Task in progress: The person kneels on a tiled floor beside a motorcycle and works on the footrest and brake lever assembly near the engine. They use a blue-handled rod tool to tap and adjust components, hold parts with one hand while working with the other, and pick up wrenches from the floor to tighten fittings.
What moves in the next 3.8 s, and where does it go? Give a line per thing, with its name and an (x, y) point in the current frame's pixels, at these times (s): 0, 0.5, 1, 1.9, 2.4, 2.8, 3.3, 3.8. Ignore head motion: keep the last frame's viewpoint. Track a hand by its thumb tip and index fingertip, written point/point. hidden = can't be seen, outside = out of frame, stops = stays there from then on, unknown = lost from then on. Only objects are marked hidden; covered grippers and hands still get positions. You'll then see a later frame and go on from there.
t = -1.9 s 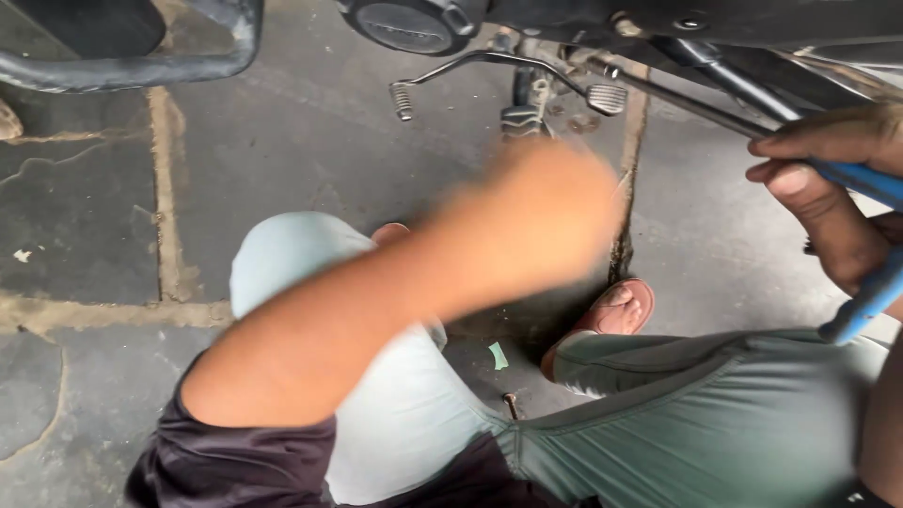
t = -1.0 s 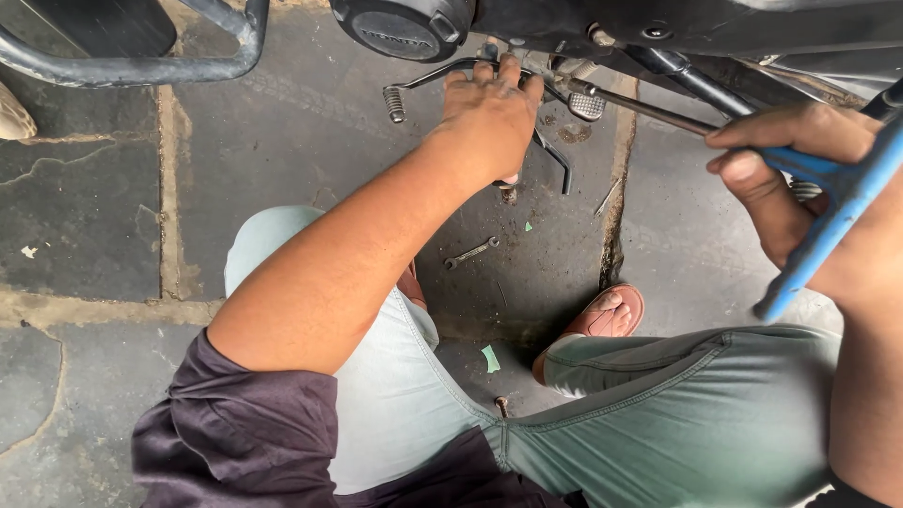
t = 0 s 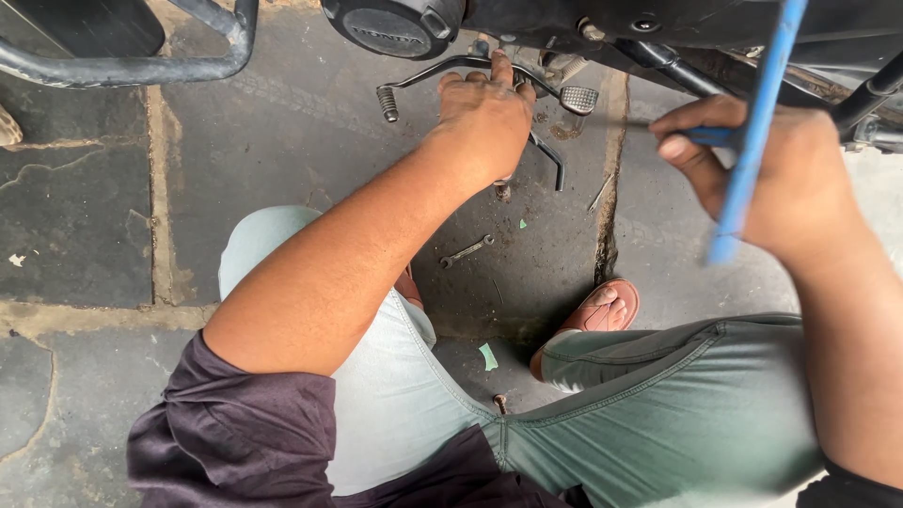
blue T-handle socket wrench: (713, 137) (704, 146) (669, 170) (644, 178) (625, 161) (607, 172) (691, 130) (622, 165)
left hand: (485, 154)/(515, 84) (487, 156)/(516, 85) (486, 157)/(517, 87) (445, 96)/(464, 53) (427, 98)/(435, 88) stops
right hand: (658, 140)/(674, 129) (654, 159)/(662, 142) (626, 177)/(636, 157) (591, 175)/(596, 150) (572, 167)/(576, 143) (560, 170)/(570, 152) (635, 126)/(643, 115) (576, 163)/(580, 139)

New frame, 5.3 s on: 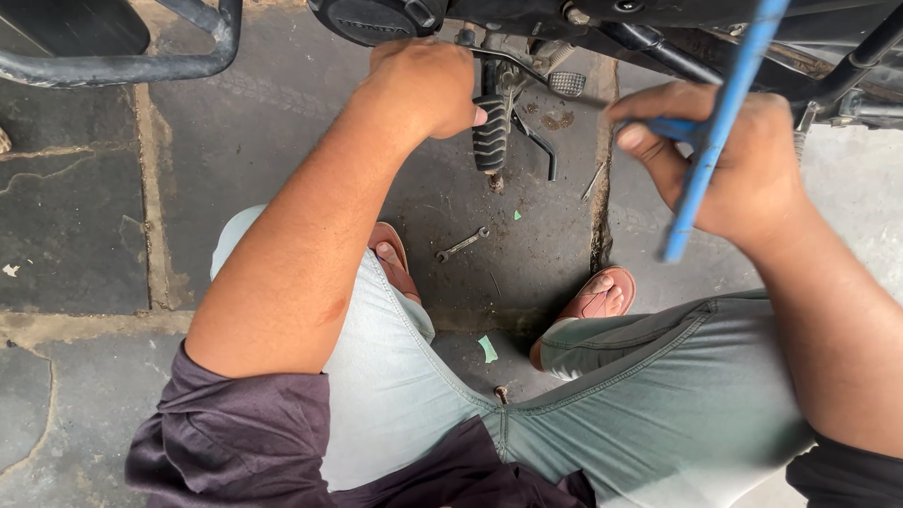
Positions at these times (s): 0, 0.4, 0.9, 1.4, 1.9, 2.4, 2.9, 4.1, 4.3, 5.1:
blue T-handle socket wrench: (674, 130) (658, 135) (679, 119) (668, 133) (652, 141) (609, 158) (610, 158) (616, 178) (619, 180) (620, 172)
left hand: (479, 115)/(444, 88) (472, 104)/(449, 85) (458, 107)/(451, 86) (456, 90)/(463, 76) (457, 88)/(468, 74) (465, 86)/(472, 85) (464, 90)/(473, 86) (492, 102)/(477, 65) stops
right hand: (615, 132)/(626, 112) (605, 138)/(612, 113) (613, 129)/(618, 109) (606, 134)/(615, 115) (600, 143)/(612, 125) (578, 164)/(587, 140) (575, 164)/(581, 142) (592, 188)/(584, 167) (595, 188)/(588, 166) (590, 183)/(591, 158)

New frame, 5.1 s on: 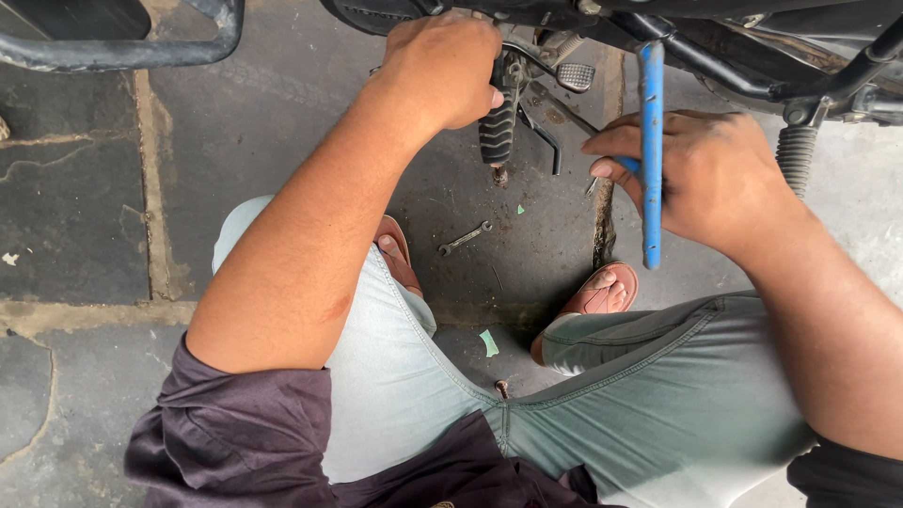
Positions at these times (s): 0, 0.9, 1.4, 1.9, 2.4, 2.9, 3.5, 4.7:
blue T-handle socket wrench: (629, 165) (596, 160) (573, 181) (564, 209) (570, 228) (594, 177) (592, 182) (582, 212)
left hand: (495, 98)/(482, 58) (498, 103)/(479, 64) (495, 102)/(480, 66) (496, 105)/(482, 67) (493, 110)/(481, 67) (493, 112)/(479, 72) stops
right hand: (598, 176)/(600, 150) (584, 185)/(604, 184) (582, 196)/(578, 185) (571, 222)/(570, 211) (580, 236)/(561, 222) (610, 191)/(601, 171) (615, 196)/(607, 175) (616, 224)/(588, 197)

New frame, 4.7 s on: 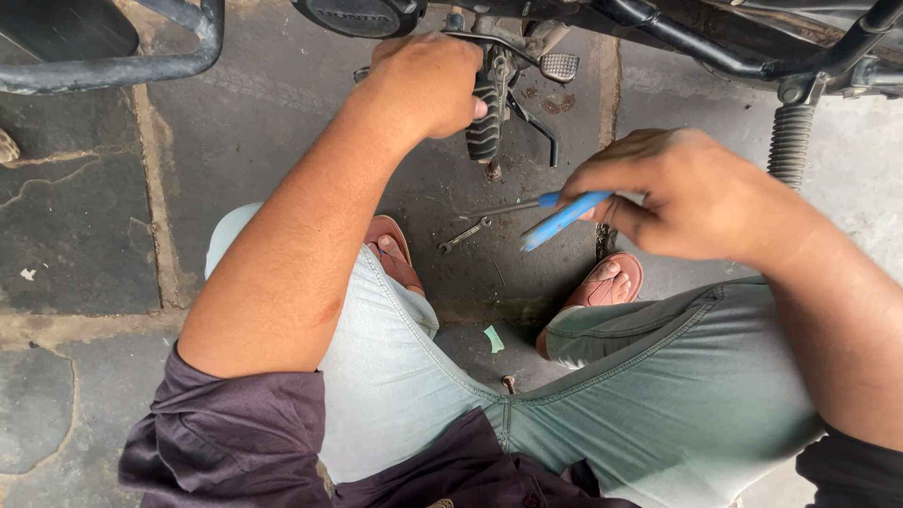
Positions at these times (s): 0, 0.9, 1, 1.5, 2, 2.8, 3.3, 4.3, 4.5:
blue T-handle socket wrench: (567, 206) (609, 141) (607, 137) (645, 144) (623, 142) (583, 158) (601, 148) (594, 170) (590, 170)
left hand: (477, 109)/(466, 75) (460, 89)/(460, 70) (454, 88)/(457, 70) (440, 63)/(441, 50) (452, 27)/(441, 25) (469, 27)/(453, 35) (478, 46)/(466, 47) (485, 51)/(465, 53) (486, 53)/(467, 48)
right hand: (602, 217)/(572, 192) (633, 150)/(637, 133) (633, 146)/(646, 129) (683, 146)/(693, 125) (656, 150)/(660, 136) (613, 173)/(615, 154) (639, 161)/(634, 141) (627, 179)/(635, 163) (625, 183)/(632, 167)

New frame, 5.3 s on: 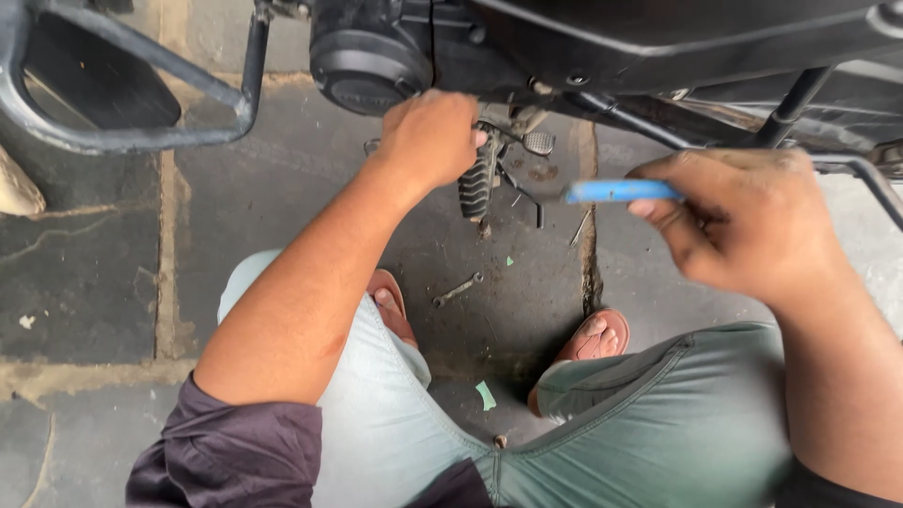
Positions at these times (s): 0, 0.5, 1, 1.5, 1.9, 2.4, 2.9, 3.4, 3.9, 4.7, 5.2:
blue T-handle socket wrench: (610, 192) (693, 161) (735, 148) (593, 243) (565, 224) (538, 226) (534, 232) (545, 227) (574, 177) (584, 187) (592, 183)
left hand: (482, 134)/(467, 129) (495, 171)/(482, 154) (487, 183)/(481, 152) (484, 197)/(476, 153) (478, 193)/(471, 152) (466, 181)/(467, 163) (467, 180)/(467, 165) (470, 180)/(471, 164) (477, 223)/(472, 164) (472, 219)/(468, 177) (472, 220)/(468, 175)
right hand: (636, 202)/(649, 184) (738, 157)/(759, 155) (767, 157)/(794, 159) (596, 256)/(591, 242) (569, 243)/(562, 222) (544, 242)/(535, 219) (543, 247)/(537, 216) (554, 235)/(551, 210) (574, 193)/(586, 168) (588, 204)/(599, 181) (591, 197)/(610, 173)

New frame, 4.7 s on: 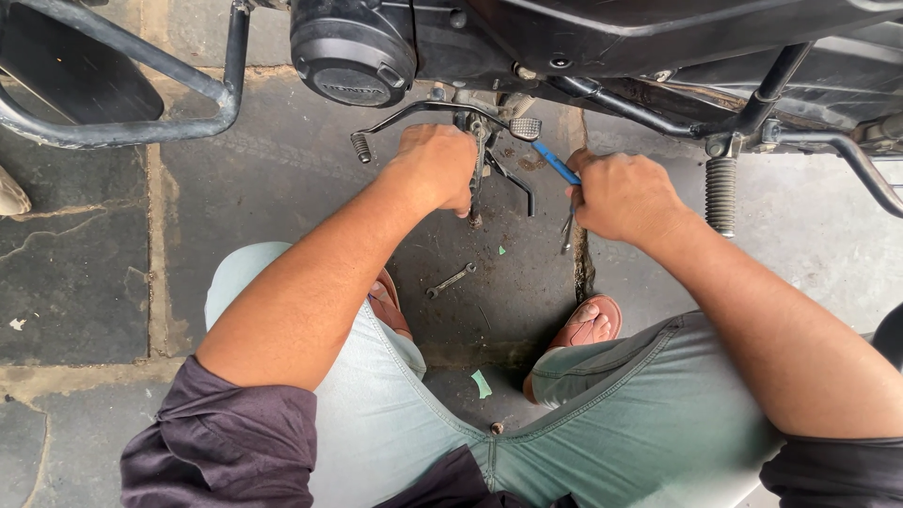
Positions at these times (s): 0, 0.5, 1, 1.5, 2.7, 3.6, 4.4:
blue T-handle socket wrench: (570, 178) (578, 173) (572, 175) (564, 183) (549, 211) (551, 201) (550, 193)
left hand: (461, 212)/(456, 170) (461, 213)/(456, 169) (481, 191)/(466, 158) (511, 144)/(512, 141) (523, 149)/(514, 167) (524, 145)/(520, 162) (525, 149)/(522, 151)
right hand: (575, 194)/(585, 171) (578, 187)/(595, 162) (575, 191)/(585, 163) (576, 185)/(580, 156) (550, 227)/(563, 189) (557, 221)/(570, 182) (552, 224)/(558, 180)

